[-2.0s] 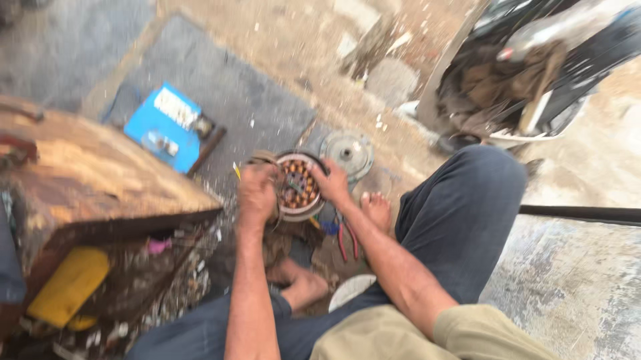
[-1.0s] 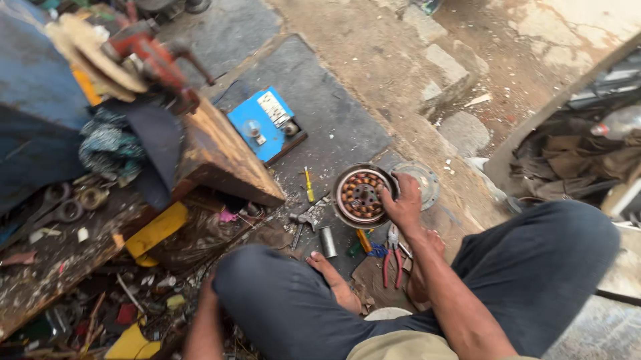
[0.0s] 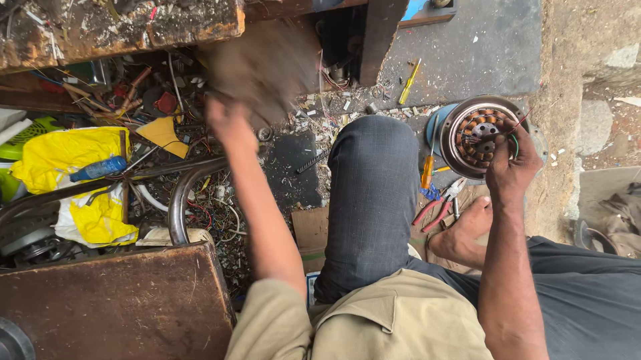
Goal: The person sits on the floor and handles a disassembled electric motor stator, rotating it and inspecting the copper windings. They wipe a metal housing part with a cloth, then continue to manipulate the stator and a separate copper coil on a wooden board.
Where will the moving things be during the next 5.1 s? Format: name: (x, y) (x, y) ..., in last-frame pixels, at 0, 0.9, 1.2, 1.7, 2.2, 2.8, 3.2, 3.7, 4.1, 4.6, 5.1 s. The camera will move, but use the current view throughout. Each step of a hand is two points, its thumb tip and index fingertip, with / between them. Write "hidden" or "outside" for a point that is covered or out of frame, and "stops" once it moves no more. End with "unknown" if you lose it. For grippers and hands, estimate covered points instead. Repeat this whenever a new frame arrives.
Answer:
left hand: (243, 102)/(230, 86) (413, 113)/(427, 68) (451, 142)/(457, 107) (445, 147)/(465, 102) (445, 146)/(466, 104) (395, 133)/(397, 119) (402, 153)/(400, 142) (405, 40)/(398, 35) unknown
right hand: (503, 137)/(507, 121) (500, 145)/(507, 127) (481, 151)/(536, 125) (464, 177)/(524, 139) (470, 179)/(530, 134) (526, 195)/(543, 162) (532, 189)/(550, 158) (544, 186)/(563, 158) (534, 186)/(551, 156) (510, 152)/(519, 120) (499, 143)/(515, 125)

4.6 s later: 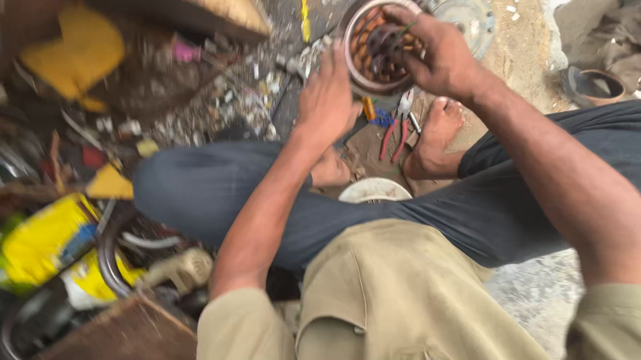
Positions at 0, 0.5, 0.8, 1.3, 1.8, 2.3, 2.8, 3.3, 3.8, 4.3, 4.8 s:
left hand: (361, 107)/(336, 39) (367, 88)/(334, 28) (368, 91)/(340, 29) (371, 89)/(342, 29) (387, 59)/(385, 23) (400, 29)/(404, 27) (278, 4)/(269, 13) (328, 94)/(317, 59) (327, 94)/(315, 58) (328, 95)/(316, 58) (331, 97)/(320, 59)
right hand: (404, 57)/(392, 15) (386, 53)/(390, 25) (391, 47)/(388, 33) (386, 49)/(390, 34) (398, 44)/(395, 39) unknown

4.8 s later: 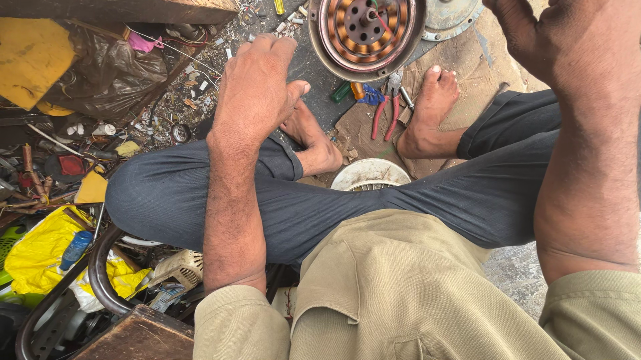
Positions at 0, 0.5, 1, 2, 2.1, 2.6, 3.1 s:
left hand: (306, 89)/(289, 46) (307, 90)/(289, 46) (307, 89)/(290, 46) (307, 91)/(290, 47) (308, 90)/(290, 47) (363, 64)/(359, 22) (330, 13)/(327, 12)
right hand: (520, 10)/outside (525, 8)/outside (521, 11)/outside (516, 10)/outside (514, 12)/outside (424, 32)/(424, 11) (409, 5)/(407, 8)

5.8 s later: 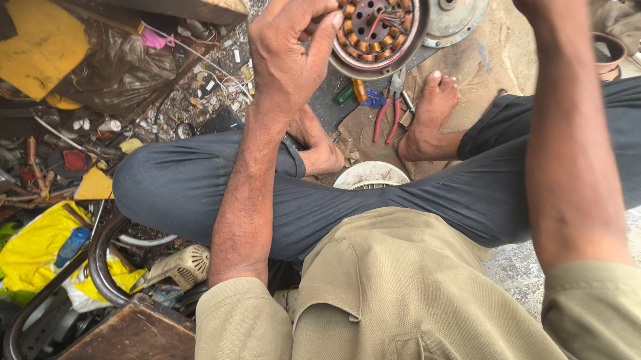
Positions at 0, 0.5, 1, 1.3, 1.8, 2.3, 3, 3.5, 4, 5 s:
round metal motor end cover: (451, 12) outside outside outside hidden (342, 105) (174, 220) hidden hidden outside
left hand: (335, 14)/(335, 8) (321, 22)/(318, 15) (331, 12)/(328, 4) (319, 14)/(315, 3) (335, 8)/outside (359, 37)/(346, 48) outside outside outside outside

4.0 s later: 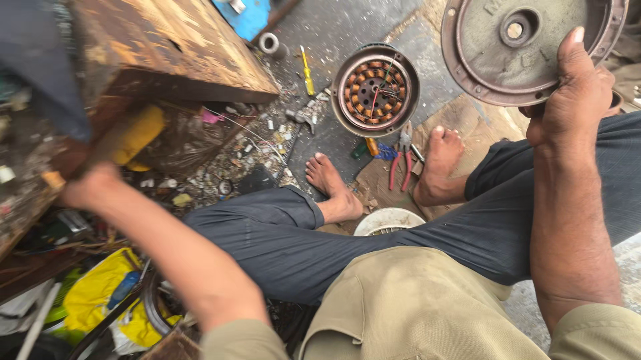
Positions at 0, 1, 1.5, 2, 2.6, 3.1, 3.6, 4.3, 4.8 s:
brown cloth rag: hidden (480, 121) (462, 79) (466, 106) (473, 51) (494, 65) (493, 80) (450, 103) (475, 84)
left hand: (56, 138)/(55, 125) (495, 56)/(492, 40) (522, 54)/(524, 37) (490, 38)/(488, 26) (504, 83)/(509, 54) (499, 87)/(517, 63) (477, 81)/(494, 74) (499, 101)/(514, 80) (523, 91)/(529, 80)
right hand: (575, 40)/(547, 48) (508, 83)/(532, 109) (531, 60)/(528, 92) (520, 66)/(525, 90) (568, 45)/(555, 84) (572, 48)/(566, 87) (543, 66)/(554, 101) (543, 65)/(557, 102) (560, 58)/(565, 98)

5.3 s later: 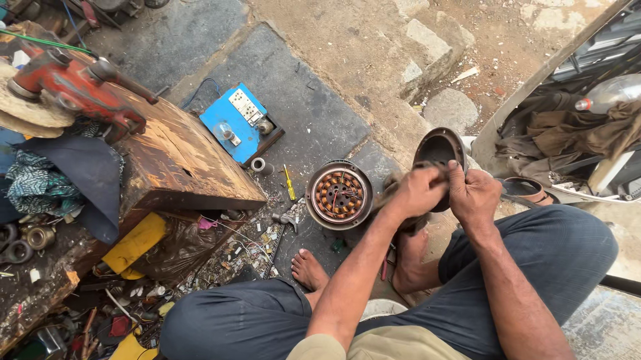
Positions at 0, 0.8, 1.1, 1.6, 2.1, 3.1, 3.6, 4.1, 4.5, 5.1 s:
brown cloth rag: (403, 195) (398, 165) (417, 190) (387, 121) (435, 191) (450, 207) (436, 140) (450, 160) (440, 156) (444, 157)
round metal motor end cover: (440, 165) (450, 164) (447, 145) (434, 146) (463, 134) (488, 133) (482, 128) (483, 155) (467, 143) (476, 154)
left hand: (445, 182)/(445, 179) (395, 141)/(400, 134) (367, 140)/(425, 130) (358, 136)/(405, 110) (355, 160)/(425, 140) (361, 172)/(434, 168) (482, 178)/(476, 176) (488, 200)/(475, 173) (467, 178)/(461, 158) (453, 199)/(442, 189)
right hand: (451, 162)/(461, 189) (491, 153)/(483, 175) (499, 150)/(478, 148) (489, 149)/(464, 157) (512, 144)/(489, 147) (545, 146)/(523, 181) (488, 150)/(496, 177) (504, 150)/(502, 184) (473, 154)/(486, 179) (493, 156)/(494, 180)

